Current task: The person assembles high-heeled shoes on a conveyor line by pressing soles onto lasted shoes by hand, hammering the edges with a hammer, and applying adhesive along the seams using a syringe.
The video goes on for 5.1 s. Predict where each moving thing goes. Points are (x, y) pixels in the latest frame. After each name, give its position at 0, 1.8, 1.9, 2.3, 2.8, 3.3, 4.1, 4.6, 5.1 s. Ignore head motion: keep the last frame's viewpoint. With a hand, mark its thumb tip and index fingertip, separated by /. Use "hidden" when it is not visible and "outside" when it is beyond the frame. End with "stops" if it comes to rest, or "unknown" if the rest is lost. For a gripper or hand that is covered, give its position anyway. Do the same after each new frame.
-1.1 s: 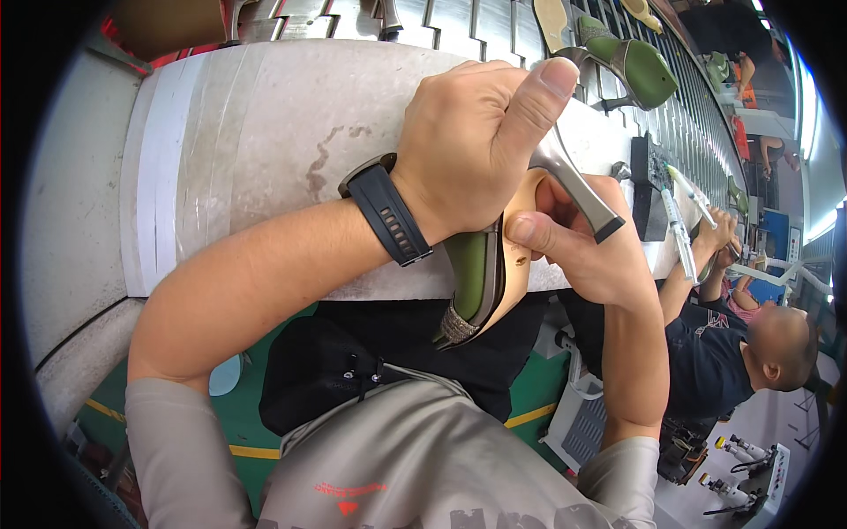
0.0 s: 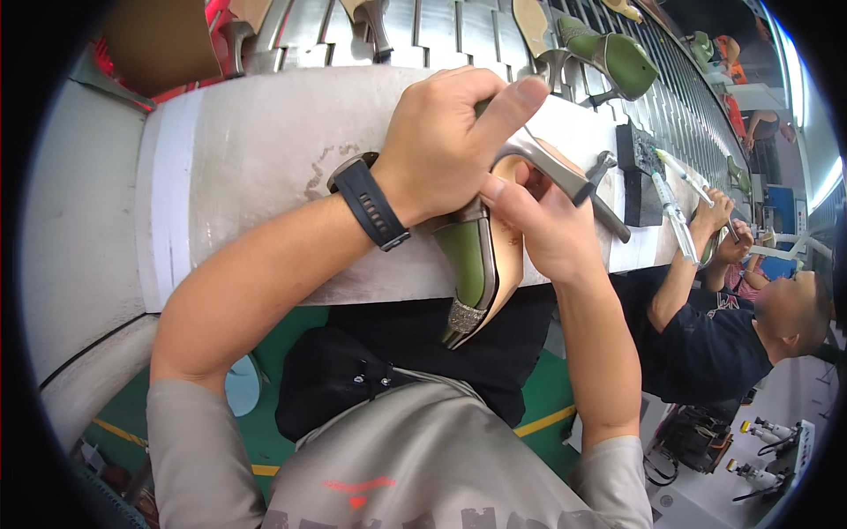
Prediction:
silver high-heeled shoe on green last: (483, 231) (475, 222) (479, 241) (454, 362) (451, 361) (454, 359) (459, 353) (478, 248) (460, 224)
left hand: (533, 87)/(510, 109) (445, 307)/(410, 232) (449, 325)/(411, 252) (436, 420)/(427, 321) (444, 425)/(441, 345) (443, 421)/(437, 342) (458, 399)/(436, 348) (441, 302)/(476, 187) (455, 257)/(482, 170)
right hand: (479, 183)/(511, 184) (475, 325)/(496, 270) (466, 335)/(472, 266) (465, 423)/(422, 358) (452, 428)/(422, 379) (448, 417)/(428, 371) (452, 406)/(438, 362) (452, 319)/(447, 297) (488, 257)/(511, 173)

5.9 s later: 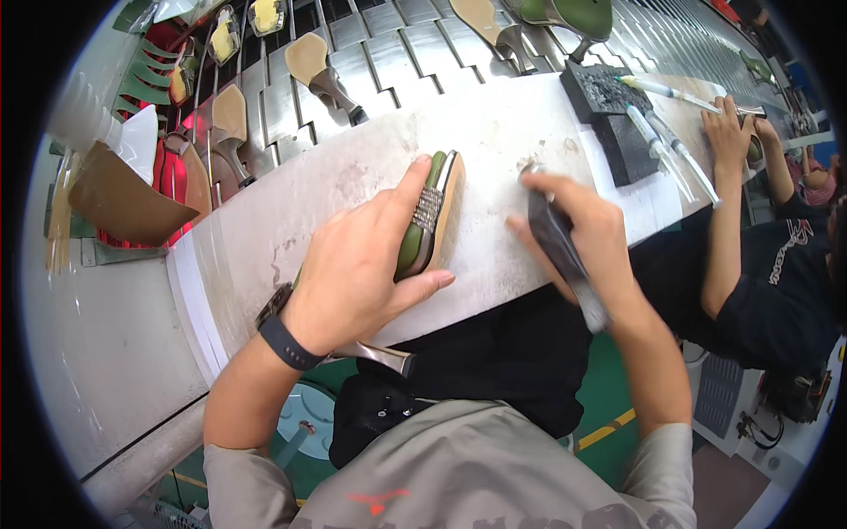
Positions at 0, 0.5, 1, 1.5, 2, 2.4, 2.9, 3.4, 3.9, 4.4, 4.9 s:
silver high-heeled shoe on green last: (390, 258) (390, 255) (392, 264) (388, 269) (372, 277) (372, 275) (385, 269) (386, 261) (322, 318) (305, 361) (302, 296)
black cobbler's hammer: (556, 241) (540, 214) (521, 213) (448, 359) (418, 385) (397, 404) (541, 282) (522, 153) (612, 497) outside (459, 399)
left hand: (432, 274)/(424, 150) (429, 299)/(420, 164) (426, 305)/(418, 171) (420, 290)/(414, 162) (395, 279)/(385, 224) (394, 281)/(381, 229) (429, 287)/(399, 192) (420, 276)/(397, 189) (426, 339)/(412, 207) (435, 396)/(386, 351) (370, 347)/(327, 318)
right hand: (539, 217)/(532, 181) (475, 230)/(465, 194) (475, 234)/(458, 196) (421, 336)/(421, 295) (401, 356)/(392, 319) (382, 372)/(362, 340) (499, 298)/(512, 237) (479, 147)/(478, 136) (543, 492)/(593, 444) outside/(469, 485) (425, 395)/(420, 367)

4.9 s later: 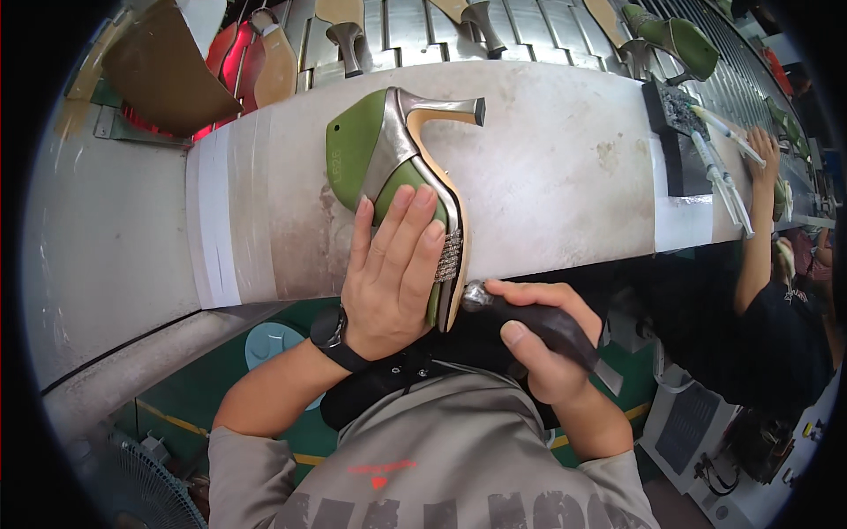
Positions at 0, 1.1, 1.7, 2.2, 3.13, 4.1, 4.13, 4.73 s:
silver high-heeled shoe on green last: (404, 192) (403, 191) (402, 193) (391, 199) (378, 184) (385, 191) (394, 184) (394, 244)
black cobbler's hammer: (543, 328) (545, 378) (564, 280) (529, 154) (485, 103) (549, 148) stops
left hand: (451, 266)/(439, 215) (466, 288)/(439, 236) (446, 284)/(446, 250) (440, 288)/(444, 254) (397, 213)/(381, 109) (395, 239)/(441, 181) (398, 235)/(442, 177) (401, 155)/(405, 136)
right hand: (504, 322)/(510, 290) (485, 377)/(479, 337) (516, 272)/(521, 230) (450, 141)/(446, 139) (452, 14)/(443, 44) (557, 200)/(545, 161) (555, 210)/(548, 171) (703, 185)/(698, 147)

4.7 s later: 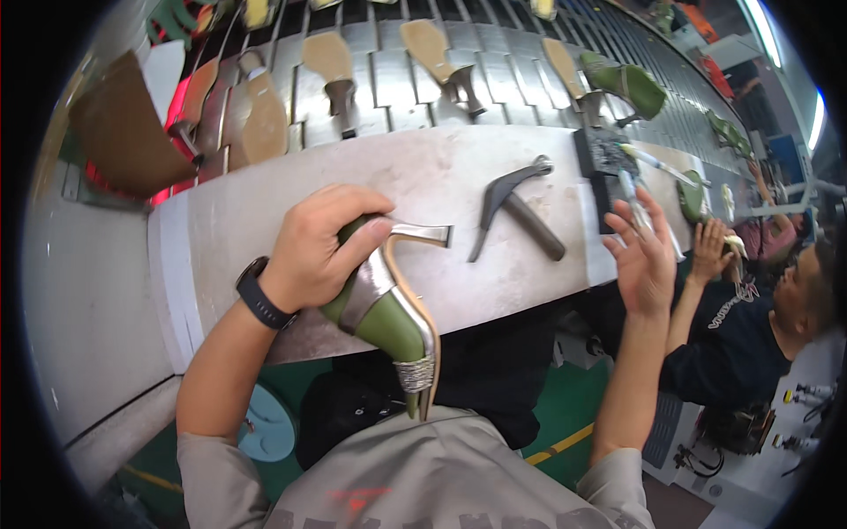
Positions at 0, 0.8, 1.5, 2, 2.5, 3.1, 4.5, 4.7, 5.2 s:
silver high-heeled shoe on green last: (380, 302) (343, 298) (338, 303) hidden hidden (319, 308) (350, 319) (283, 329) (208, 312)
adhesive syringe with green tip: (635, 205) (436, 343) (438, 358) (430, 353) (410, 345) (403, 357) (632, 225) (640, 236) (622, 199)
left hand: (382, 223)/(384, 205) (370, 231)/(375, 209) (362, 234)/(367, 210) unknown
right hand: (640, 224)/(636, 188) (477, 488)/(441, 352) (518, 495)/(460, 372) (509, 497)/(452, 367) (495, 480)/(436, 357) (470, 489)/(430, 369) (666, 221)/(629, 202) (671, 237)/(634, 214) (548, 328)/(548, 257)

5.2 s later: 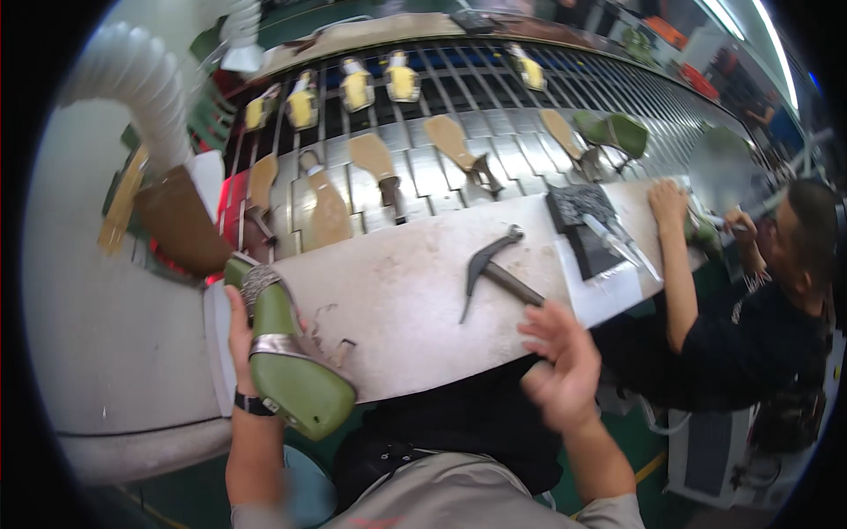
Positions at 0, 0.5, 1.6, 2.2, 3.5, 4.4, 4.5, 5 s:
silver high-heeled shoe on green last: (288, 350) (332, 304) (223, 188) stops
lasted shoe upper with yellow underside: (528, 70) (528, 70) (528, 70) (528, 70) (520, 55) (286, 290) (292, 294) (293, 299)
tan sole with high heel: (566, 139) (566, 139) (566, 139) (568, 126) (540, 55) (413, 273) (406, 274) (406, 274)
left hand: (230, 280)/(277, 288) (304, 307)/(298, 293) (378, 283)/(376, 255) (370, 297)/(352, 247) (362, 294)/(343, 246) (235, 255)/(271, 238) (244, 259)/(281, 244) (240, 261)/(281, 243)
right hand: (549, 350)/(548, 298) (376, 345)/(383, 288) (226, 213)/(243, 182) (574, 149)/(576, 145) (529, 68)/(554, 58) (428, 261)/(445, 242) (409, 268)/(402, 267) (391, 314)/(404, 339)

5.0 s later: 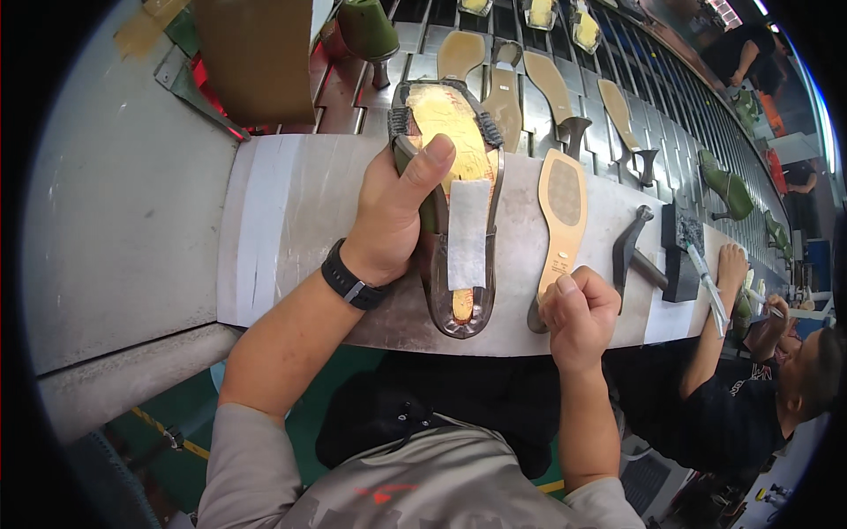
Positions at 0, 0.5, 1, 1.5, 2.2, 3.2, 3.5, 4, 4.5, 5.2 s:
lasted shoe upper with yellow underside: (457, 205) (439, 207) (435, 211) (440, 207) (584, 326) (563, 396) (537, 320) (561, 317) (515, 419) (406, 366)
tan sole with high heel: (561, 231) (558, 234) (548, 345) (573, 258) (536, 387) (522, 397) (569, 326) (599, 304) (513, 433) (418, 446)
left hand: (434, 125)/(468, 129) (409, 121)/(462, 136) (397, 120)/(456, 136) (411, 127)/(464, 138) (596, 344)/(614, 247) (548, 480)/(591, 306) (570, 145)/(631, 189) (630, 233)/(633, 154) (470, 477)/(553, 329) (415, 399)/(339, 356)
right hand: (562, 270)/(559, 299) (553, 320)/(565, 307) (549, 362)/(532, 353) (574, 263)/(565, 249) (562, 418)/(517, 399) (539, 424)/(490, 426) (621, 337)/(545, 332) (655, 299)/(580, 287) (543, 435)/(491, 428) (394, 464)/(409, 444)

